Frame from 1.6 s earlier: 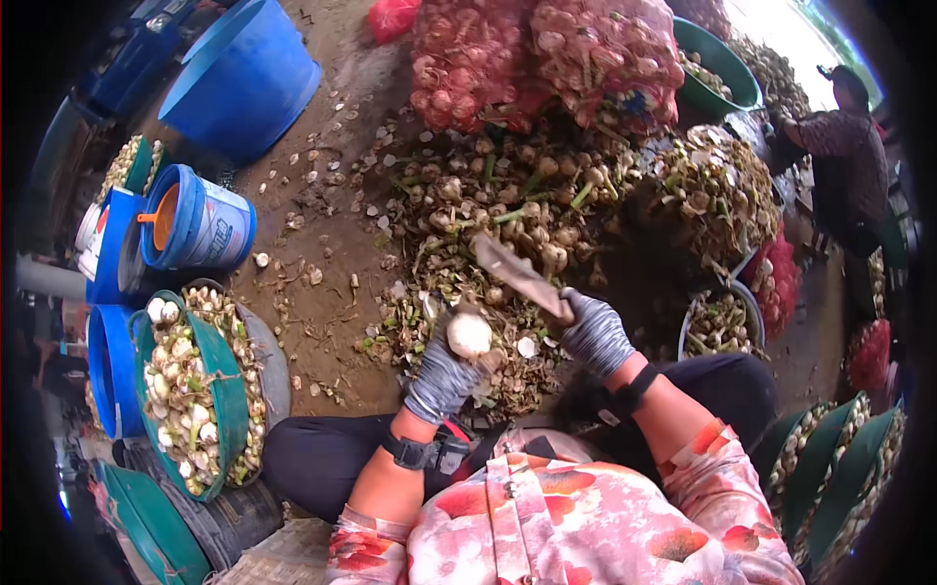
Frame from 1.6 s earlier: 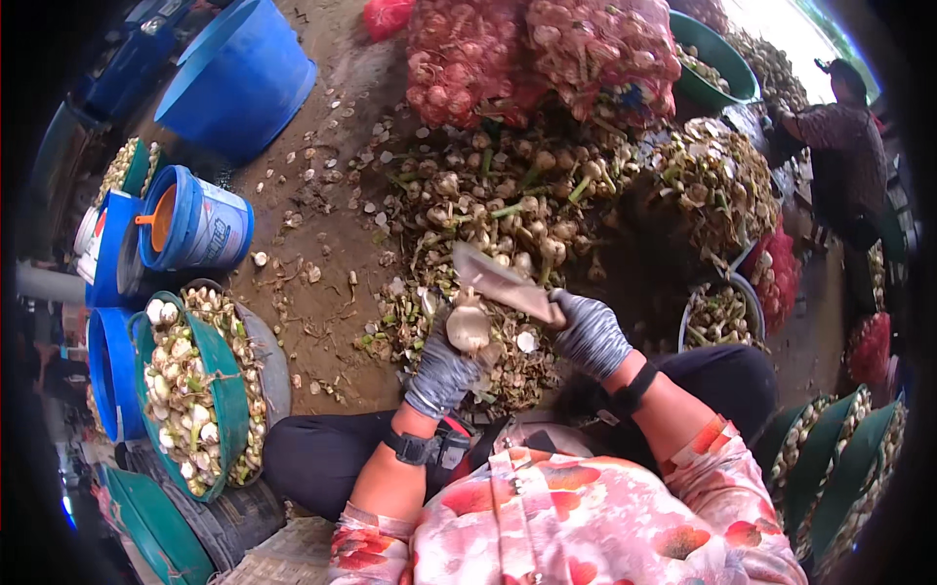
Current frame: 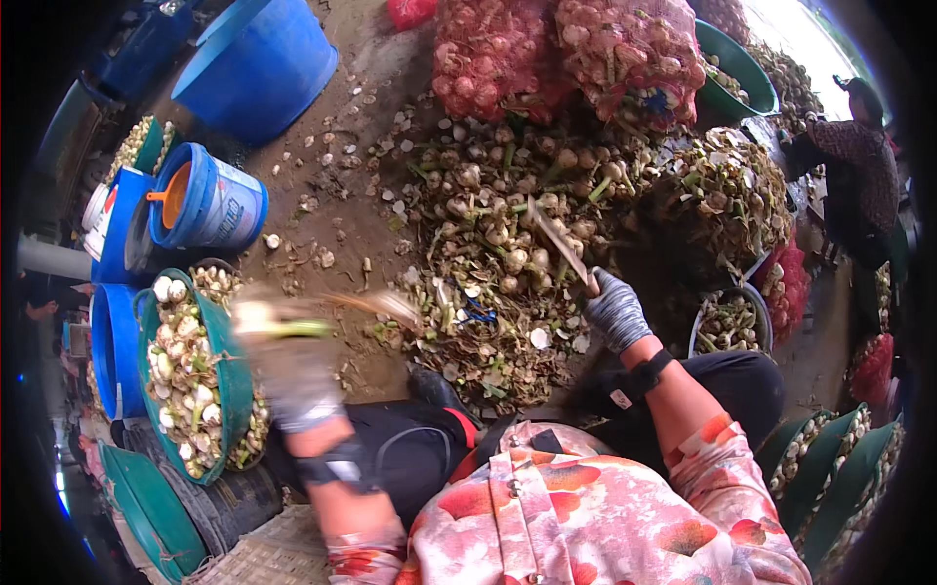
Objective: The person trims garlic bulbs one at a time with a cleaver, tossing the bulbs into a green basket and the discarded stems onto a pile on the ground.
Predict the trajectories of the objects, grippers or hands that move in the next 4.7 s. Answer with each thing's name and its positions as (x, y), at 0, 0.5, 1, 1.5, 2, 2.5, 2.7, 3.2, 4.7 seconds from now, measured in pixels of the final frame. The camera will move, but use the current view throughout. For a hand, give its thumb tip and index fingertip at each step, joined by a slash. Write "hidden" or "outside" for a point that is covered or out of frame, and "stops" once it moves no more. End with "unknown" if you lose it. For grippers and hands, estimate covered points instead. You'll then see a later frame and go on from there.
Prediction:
cleaver with wooden handle: (562, 246) (594, 216) (571, 239) (502, 293) (536, 258) (513, 282) (504, 311) (494, 349) (508, 342)
left hand: (267, 344)/(266, 303) (473, 266)/(470, 253) (508, 288)/(495, 288) (507, 309)/(509, 290) (510, 312)/(504, 295) (506, 307)/(515, 289) (497, 331)/(498, 303) (493, 347)/(491, 323) (506, 340)/(506, 321)
right hand: (579, 291)/(586, 286) (575, 263)/(586, 271) (567, 284)/(577, 280) (543, 327)/(555, 312) (534, 305)/(550, 305) (532, 334)/(546, 316) (555, 343)/(558, 324) (555, 357)/(554, 346) (553, 364)/(553, 339)

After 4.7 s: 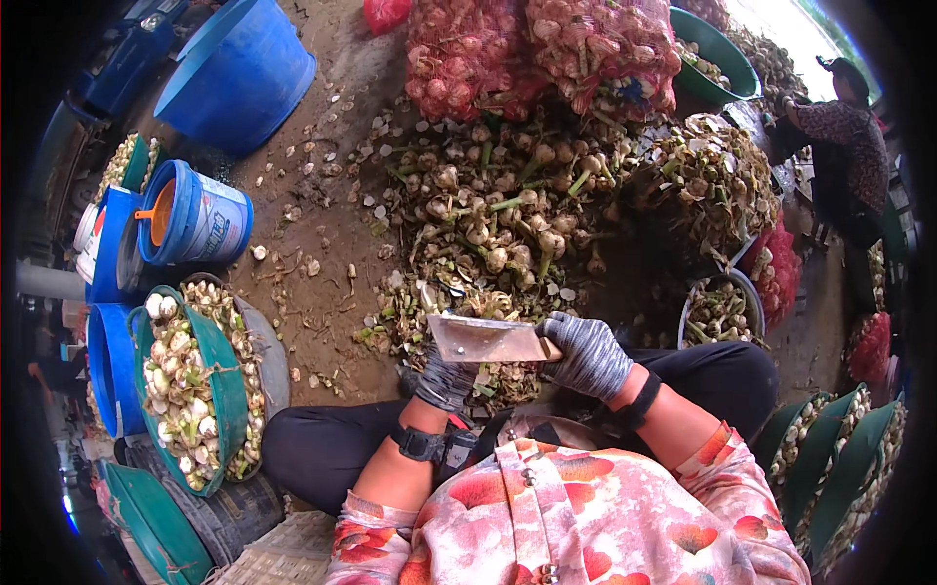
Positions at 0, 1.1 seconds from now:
cleaver with wooden handle: (493, 341) (584, 215)
left hand: (493, 339)/(493, 320) (445, 242)/(446, 234)
right hand: (538, 361)/(538, 336) (567, 265)/(573, 275)

